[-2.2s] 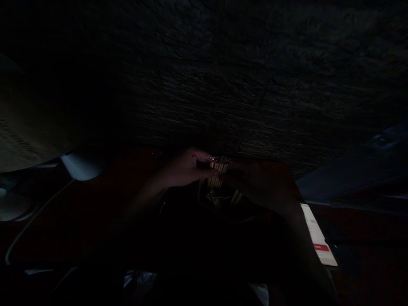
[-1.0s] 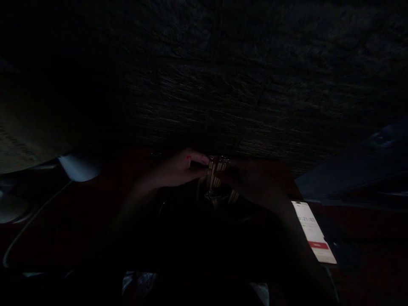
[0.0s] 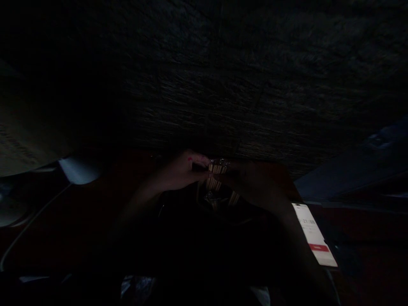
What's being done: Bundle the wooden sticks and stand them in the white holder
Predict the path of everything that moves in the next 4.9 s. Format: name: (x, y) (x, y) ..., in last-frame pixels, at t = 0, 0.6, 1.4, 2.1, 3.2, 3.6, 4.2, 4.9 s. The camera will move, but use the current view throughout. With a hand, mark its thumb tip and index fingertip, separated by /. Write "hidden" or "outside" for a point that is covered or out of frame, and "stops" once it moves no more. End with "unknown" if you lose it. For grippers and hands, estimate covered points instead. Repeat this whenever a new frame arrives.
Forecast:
left hand: (213, 175)/(216, 175) (213, 174)/(217, 174) (214, 174)/(217, 177) (215, 170)/(217, 165) (215, 175)/(221, 174) (215, 175)/(223, 172) (219, 176)/(224, 175) (221, 178)/(227, 173)
right hand: (218, 174)/(210, 168) (218, 174)/(210, 167) (222, 173)/(212, 164) (224, 177)/(215, 175) (220, 174)/(212, 167) (219, 177)/(214, 170) (228, 174)/(220, 165) (223, 176)/(217, 167)

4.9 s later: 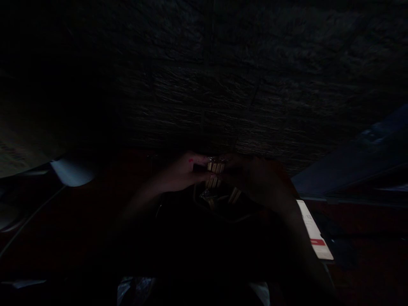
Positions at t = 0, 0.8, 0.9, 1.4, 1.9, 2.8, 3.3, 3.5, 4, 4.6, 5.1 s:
foil-tipped wooden stick bundle: (211, 173) (211, 171) (209, 170) (213, 167) (239, 158) (230, 173) (230, 170) (230, 170) (230, 170) (225, 167) (228, 167)
foil-tipped wooden stick bundle: (218, 174) (218, 173) (220, 173) (224, 173) (219, 173) (219, 172) (218, 172) (217, 172) (217, 170) (213, 169) (210, 169)
foil-tipped wooden stick bundle: (235, 196) (235, 196) (235, 196) (235, 196) (235, 196) (235, 196) (237, 191) (228, 192) (222, 191) stops
left hand: (217, 175)/(224, 170) (209, 168)/(210, 167) (207, 165)/(208, 164) (204, 160)/(207, 156) (219, 170)/(219, 153) (224, 174)/(229, 168) (224, 175)/(230, 168) (222, 174)/(230, 170) (216, 174)/(224, 167) (215, 171)/(221, 168) (212, 170)/(217, 166)
right hand: (220, 174)/(213, 165) (222, 172)/(215, 163) (222, 171)/(216, 161) (219, 174)/(217, 147) (240, 165)/(238, 142) (233, 172)/(225, 169) (244, 183)/(234, 172) (230, 192)/(221, 187) (247, 180)/(235, 172) (222, 176)/(213, 167) (227, 174)/(218, 169)

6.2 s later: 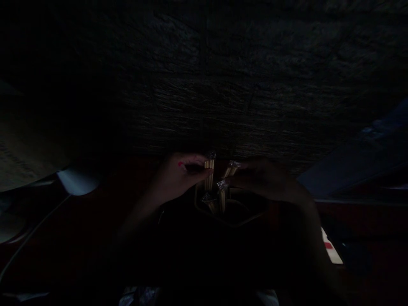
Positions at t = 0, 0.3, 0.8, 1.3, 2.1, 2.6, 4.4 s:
foil-tipped wooden stick bundle: (230, 173) (222, 172) (222, 173) (221, 172) (221, 172) (220, 173) (215, 175)
left hand: (212, 171)/(213, 167) (213, 177)/(219, 174) (215, 178)/(219, 174) (214, 177)/(218, 173) (216, 178)/(222, 171) (216, 176)/(221, 171) (208, 180)/(212, 174)
right hand: (230, 184)/(217, 174) (221, 181)/(212, 174) (220, 181)/(214, 177) (220, 180)/(215, 178) (222, 182)/(216, 178) (222, 177)/(209, 169) (215, 179)/(209, 159)

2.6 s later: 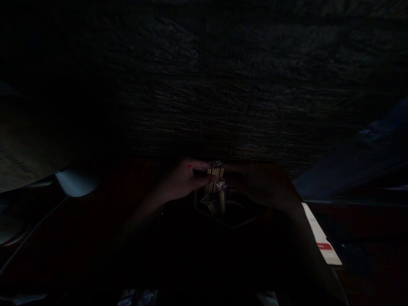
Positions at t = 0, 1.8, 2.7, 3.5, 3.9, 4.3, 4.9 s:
foil-tipped wooden stick bundle: (219, 174) (219, 175) (221, 174) (232, 174) (232, 167) (224, 170) (217, 174)
foil-tipped wooden stick bundle: (212, 177) (210, 177) (212, 177) (208, 176) (200, 168) (208, 175) (208, 176)
left hand: (216, 177)/(221, 172) (208, 182)/(212, 175) (212, 181)/(219, 175) (211, 176)/(216, 171) (203, 167)/(205, 156) (212, 176)/(216, 171) (214, 180)/(221, 172)
right hand: (222, 179)/(209, 170) (215, 180)/(208, 160) (219, 179)/(213, 168) (225, 183)/(222, 167) (230, 171)/(229, 154) (221, 179)/(217, 162) (219, 180)/(209, 167)

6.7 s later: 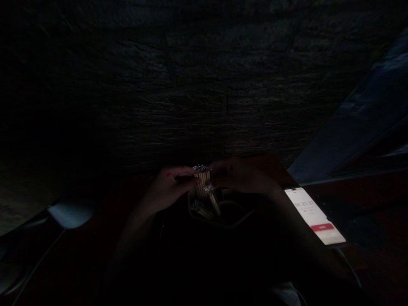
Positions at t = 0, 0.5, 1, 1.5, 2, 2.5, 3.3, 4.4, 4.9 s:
left hand: (201, 178)/(204, 173) (203, 183)/(207, 178) (203, 185)/(208, 176) (202, 180)/(207, 176) (205, 184)/(209, 177) (205, 185)/(209, 179) stops

